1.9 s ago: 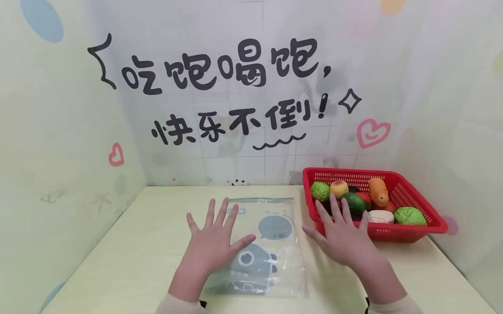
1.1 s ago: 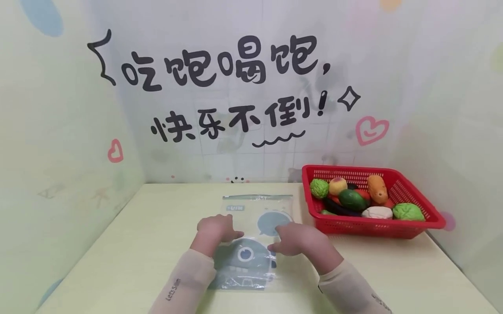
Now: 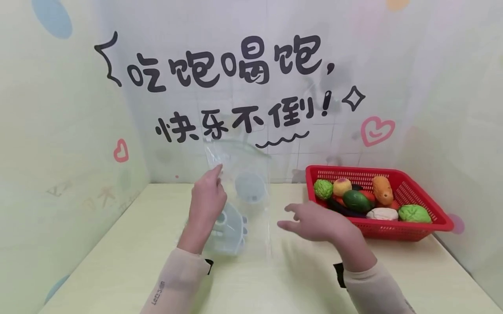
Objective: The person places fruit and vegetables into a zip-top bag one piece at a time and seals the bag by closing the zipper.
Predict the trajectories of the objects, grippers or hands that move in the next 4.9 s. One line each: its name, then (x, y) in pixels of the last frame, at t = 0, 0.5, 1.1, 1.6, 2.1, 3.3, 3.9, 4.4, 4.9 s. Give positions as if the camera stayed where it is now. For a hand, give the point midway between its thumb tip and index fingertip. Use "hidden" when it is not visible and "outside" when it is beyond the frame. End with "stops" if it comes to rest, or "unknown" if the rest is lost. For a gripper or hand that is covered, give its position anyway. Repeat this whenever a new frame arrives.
clear printed zip-top bag: (240, 202) (260, 186) (268, 229) (270, 228) (272, 213) (269, 225) stops
left hand: (214, 172) (277, 205) (275, 191) (272, 199) (244, 192) (249, 201) stops
right hand: (274, 219) (306, 158) (275, 190) (277, 191) (310, 191) (299, 191) (297, 187) unknown

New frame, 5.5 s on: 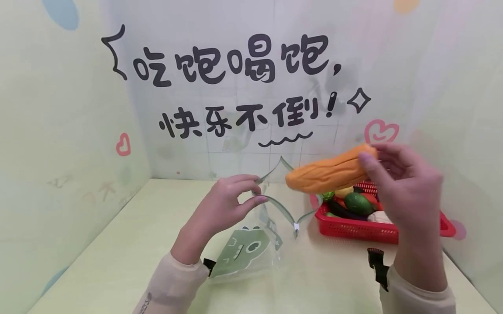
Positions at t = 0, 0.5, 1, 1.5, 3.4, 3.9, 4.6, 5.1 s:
clear printed zip-top bag: (267, 227) (271, 234) (280, 197) (279, 195) (275, 194) (276, 194) (279, 204) (279, 202)
long orange vegetable: (330, 171) (279, 251) (271, 239) (273, 240) (269, 238) (270, 238) (264, 252) (265, 249)
light green cabbage: (417, 220) (417, 220) (417, 220) (417, 220) (398, 202) (352, 191) (318, 155) (279, 210)
left hand: (257, 202) (262, 197) (255, 160) (252, 157) (251, 159) (254, 160) (273, 172) (269, 169)
right hand: (358, 153) (291, 193) (299, 168) (307, 173) (378, 206) (338, 187) (313, 152) (305, 156)

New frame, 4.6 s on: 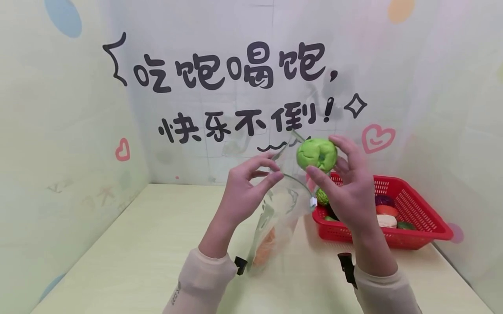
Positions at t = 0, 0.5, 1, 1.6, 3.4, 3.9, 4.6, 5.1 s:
light green cabbage: (317, 155) (278, 211) (271, 210) (269, 214) stops
smooth dark green avocado: hidden hidden hidden hidden hidden (339, 176) (340, 150) (303, 161)
left hand: (273, 174) (268, 171) (248, 161) (254, 168) (254, 170) (253, 169) (250, 168) (254, 170)
right hand: (311, 153) (304, 158) (296, 168) (315, 155) unknown

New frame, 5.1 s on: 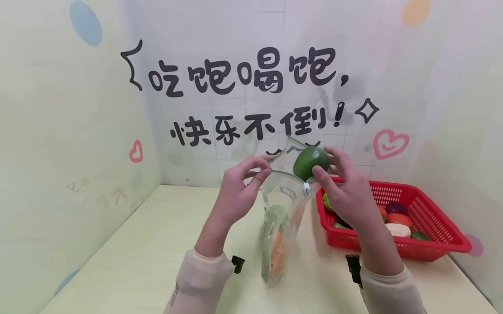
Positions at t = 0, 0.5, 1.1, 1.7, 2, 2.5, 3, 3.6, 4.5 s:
clear printed zip-top bag: (283, 211) (282, 211) (282, 219) (293, 220) (295, 218) (293, 219) stops
long orange vegetable: (277, 253) (276, 257) (282, 265) (295, 267) (299, 266) (299, 267) (297, 268) stops
light green cabbage: (276, 216) (275, 218) (279, 228) (291, 227) (294, 226) (291, 228) (290, 229) stops
smooth dark green avocado: (311, 164) (283, 227) (289, 233) (299, 233) (302, 231) (301, 232) (300, 233) stops
yellow peach: (352, 200) (352, 200) (352, 200) (352, 200) (352, 200) (352, 200) (355, 202) (353, 196) (340, 146)
left hand: (262, 172) (259, 170) (244, 161) (255, 166) (258, 167) (257, 168) (257, 168) (257, 169) (260, 171)
right hand: (311, 160) (310, 166) (315, 166) (325, 159) (337, 139) (341, 181) (340, 198) (338, 190) (339, 149)

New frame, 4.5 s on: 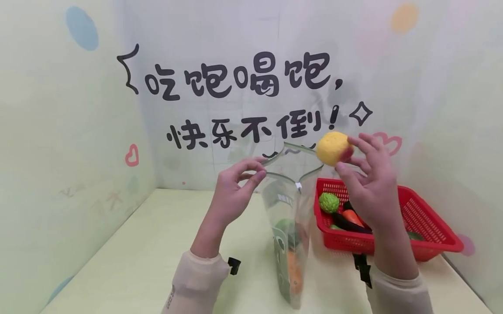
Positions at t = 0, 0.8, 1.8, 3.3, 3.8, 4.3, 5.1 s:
long orange vegetable: (294, 271) (297, 274) (298, 279) stops
yellow peach: (334, 149) (307, 162) (292, 249) stops
red tomato: hidden hidden hidden hidden hidden (367, 203) (353, 153)
right hand: (334, 152) (307, 166) (304, 171) unknown

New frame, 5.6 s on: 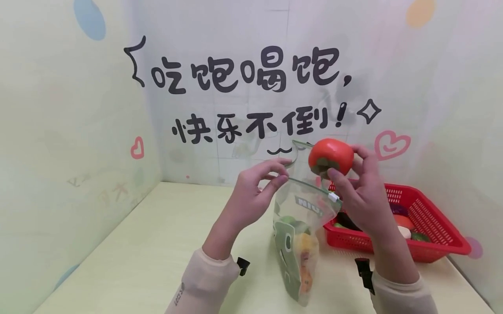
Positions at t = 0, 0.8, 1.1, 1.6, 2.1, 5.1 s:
light green cabbage: (287, 226) (291, 229) (289, 229) (292, 230) (295, 231) (296, 231)
smooth dark green avocado: (300, 230) (305, 236) (303, 237) (305, 239) (306, 243) (309, 245)
yellow peach: (305, 245) (300, 250) (297, 250) stops
red tomato: (331, 158) (275, 227) (273, 227) (275, 228) stops
left hand: (280, 180) (267, 171) (267, 169) (268, 170) (268, 171) (271, 175)
right hand: (327, 161) (317, 171) (311, 175) (319, 173) (328, 171) unknown

